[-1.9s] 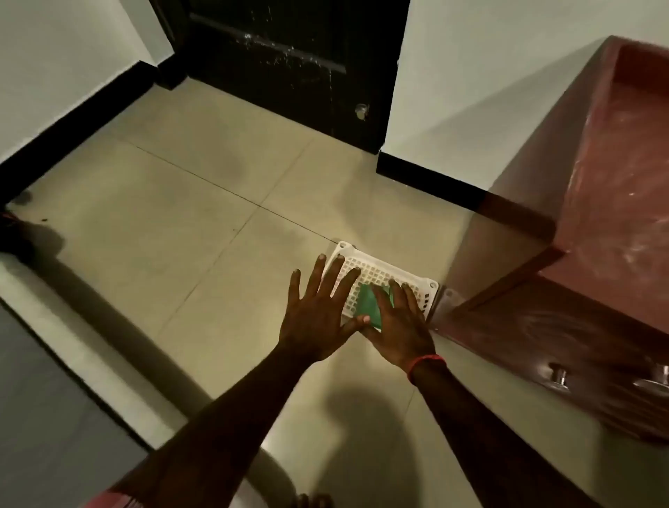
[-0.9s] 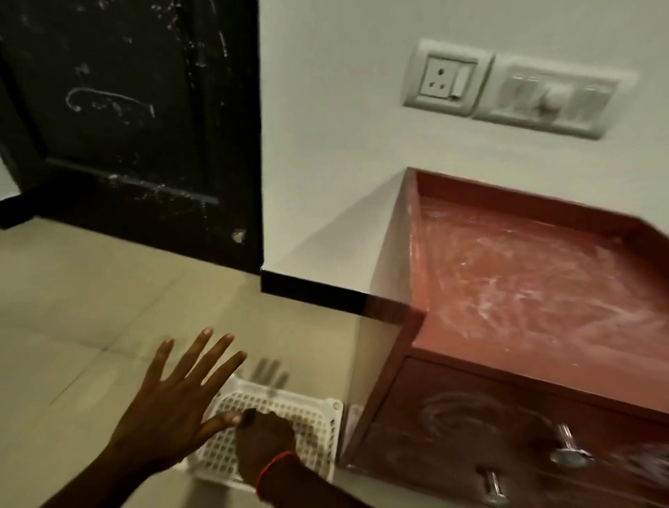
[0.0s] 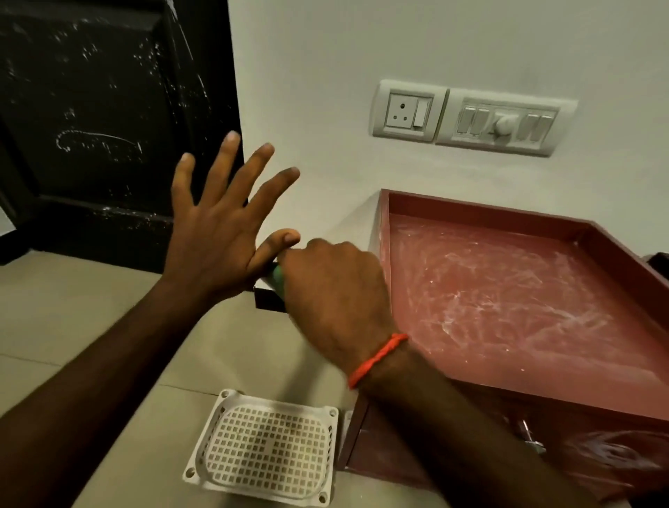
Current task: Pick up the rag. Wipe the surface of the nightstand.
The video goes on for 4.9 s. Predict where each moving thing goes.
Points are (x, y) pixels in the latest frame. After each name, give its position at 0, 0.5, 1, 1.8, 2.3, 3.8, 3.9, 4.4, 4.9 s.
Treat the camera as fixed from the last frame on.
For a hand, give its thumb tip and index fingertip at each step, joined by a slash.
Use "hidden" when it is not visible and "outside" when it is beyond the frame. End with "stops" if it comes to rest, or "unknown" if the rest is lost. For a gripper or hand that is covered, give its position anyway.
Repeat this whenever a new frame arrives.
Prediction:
green rag: (276, 279) (418, 285) (370, 324) (378, 202) (378, 219) (376, 214) (377, 230) (432, 273) (498, 239)
left hand: (298, 227)/(288, 169) (404, 231)/(394, 214) (376, 256)/(365, 237) (389, 219)/(375, 199) (399, 264)/(374, 234) (398, 196)/(371, 206) (371, 181)/(358, 224) (444, 198)/(398, 224) (414, 243)/(389, 234)
right hand: (278, 275)/(290, 270) (441, 240)/(420, 246) (395, 364)/(368, 309) (390, 210)/(376, 206) (397, 229)/(381, 221) (396, 232)/(374, 207) (397, 249)/(370, 219) (429, 276)/(417, 253) (505, 249)/(501, 228)

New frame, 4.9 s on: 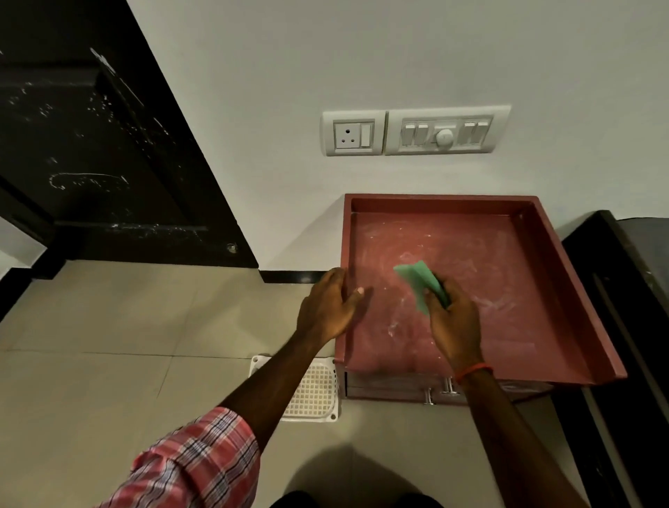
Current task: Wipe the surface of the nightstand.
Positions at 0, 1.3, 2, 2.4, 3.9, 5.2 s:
green rag: (421, 283) (393, 306) (425, 312) (396, 241) (361, 215) (467, 210)
left hand: (364, 286)/(349, 269) (368, 271)/(343, 249) (374, 261)/(353, 244) (371, 266)/(352, 249) (369, 255)/(348, 239) (370, 261)/(347, 241)
right hand: (425, 292)/(424, 274) (395, 331)/(381, 315) (430, 334)/(415, 313) (400, 252)/(388, 240) (371, 222)/(368, 220) (477, 228)/(470, 214)

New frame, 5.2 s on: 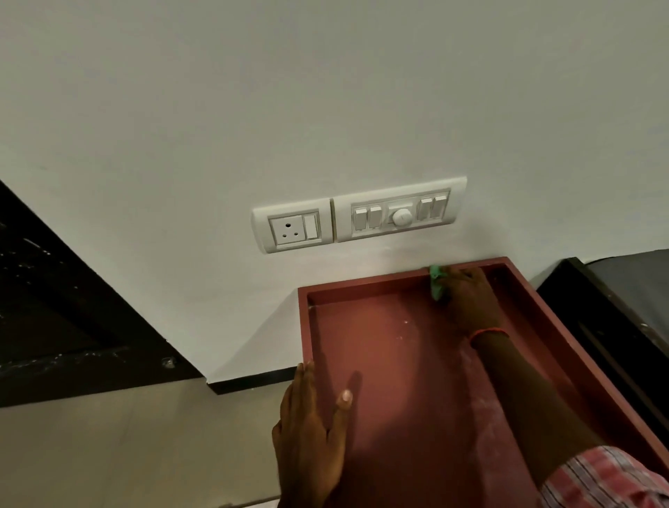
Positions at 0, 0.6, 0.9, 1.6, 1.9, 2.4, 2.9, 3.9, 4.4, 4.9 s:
green rag: (436, 282) (326, 303) (322, 311) (475, 294) (473, 300) (443, 370) (527, 490) (550, 430) (561, 456) (460, 358)
left hand: (341, 395)/(306, 358) (348, 389)/(307, 350) (356, 389)/(319, 356) (364, 399)/(306, 353) (370, 403)/(313, 359) (359, 407)/(317, 379) outside/(326, 443) outside/(382, 444) (412, 495)/(390, 469) (412, 492)/(388, 473)
right hand: (452, 301)/(441, 286) (327, 317)/(317, 312) (326, 310)/(326, 316) (486, 304)/(489, 302) (479, 308)/(487, 305) (450, 383)/(445, 366) (538, 507)/(498, 479) (558, 448)/(540, 439) (573, 482)/(562, 469) (472, 382)/(451, 363)

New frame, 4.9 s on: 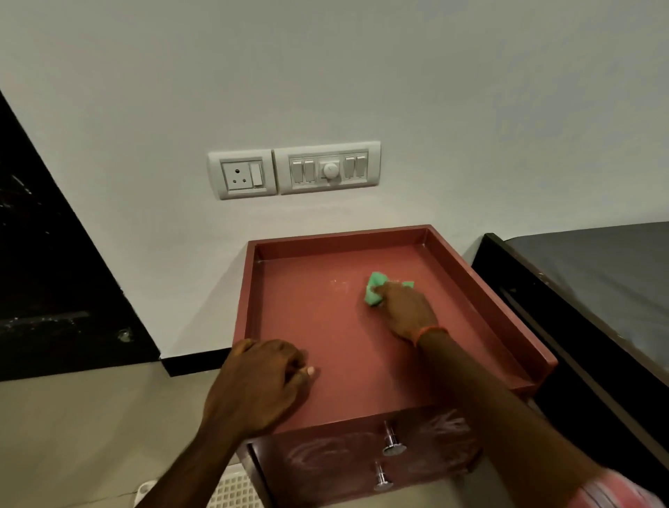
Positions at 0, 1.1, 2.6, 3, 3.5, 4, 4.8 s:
green rag: (379, 288) (378, 265) (560, 313) (516, 344) (462, 283) (434, 220) (330, 226)
left hand: (316, 361)/(303, 364) (325, 363)/(302, 369) (373, 375)/(348, 359) (393, 367)/(367, 352) (392, 369)/(368, 352) (398, 367)/(368, 351) (381, 342)/(357, 345)
right hand: (388, 306)/(373, 294) (376, 276)/(375, 274) (592, 310)/(569, 285) (534, 369)/(506, 342) (465, 285)/(458, 281) (440, 225)/(448, 219) (341, 221)/(342, 214)

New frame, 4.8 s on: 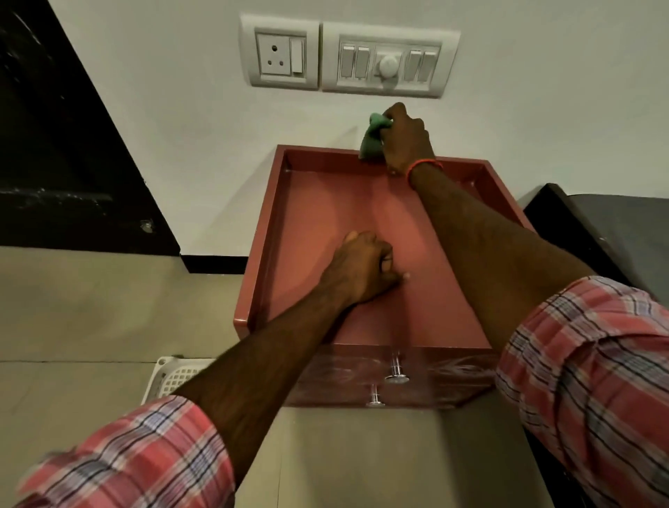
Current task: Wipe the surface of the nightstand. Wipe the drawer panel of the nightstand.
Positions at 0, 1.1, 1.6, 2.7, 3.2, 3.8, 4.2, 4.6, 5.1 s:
green rag: (374, 136) (391, 161) (510, 187) (487, 388) (449, 375) (413, 375) (418, 369) (362, 380) (411, 375)
left hand: (406, 277)/(380, 275) (403, 271)/(387, 257) (404, 271)/(390, 260) (395, 314)/(366, 284) (399, 308)/(374, 280) stops
right hand: (389, 132)/(391, 124) (404, 177)/(387, 172) (522, 206)/(508, 190) (486, 379)/(483, 370) (441, 420)/(445, 375) (393, 413)/(402, 368) (419, 406)/(423, 368) (344, 427)/(353, 373) (407, 410)/(404, 374)

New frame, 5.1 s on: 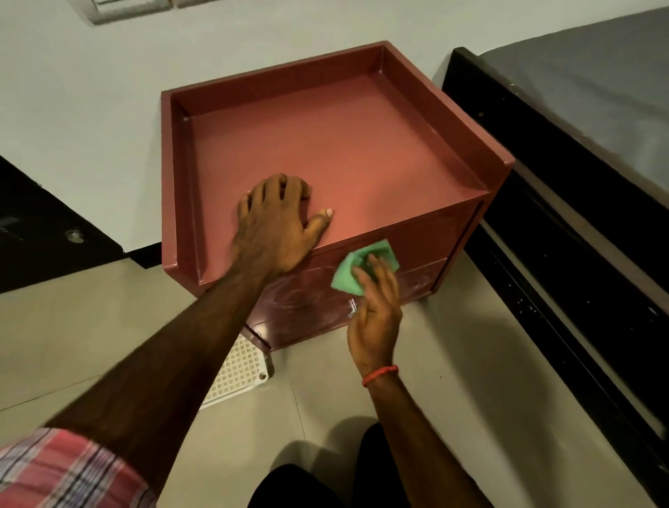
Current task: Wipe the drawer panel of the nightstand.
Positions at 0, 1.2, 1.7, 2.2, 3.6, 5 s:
green rag: (364, 266) (355, 289) (358, 265) (288, 329) (357, 260) (400, 277)
right hand: (370, 296)/(358, 268) (351, 298)/(359, 278) (346, 297)/(362, 260) (284, 321)/(292, 313) (367, 280)/(371, 249) (390, 295)/(400, 276)

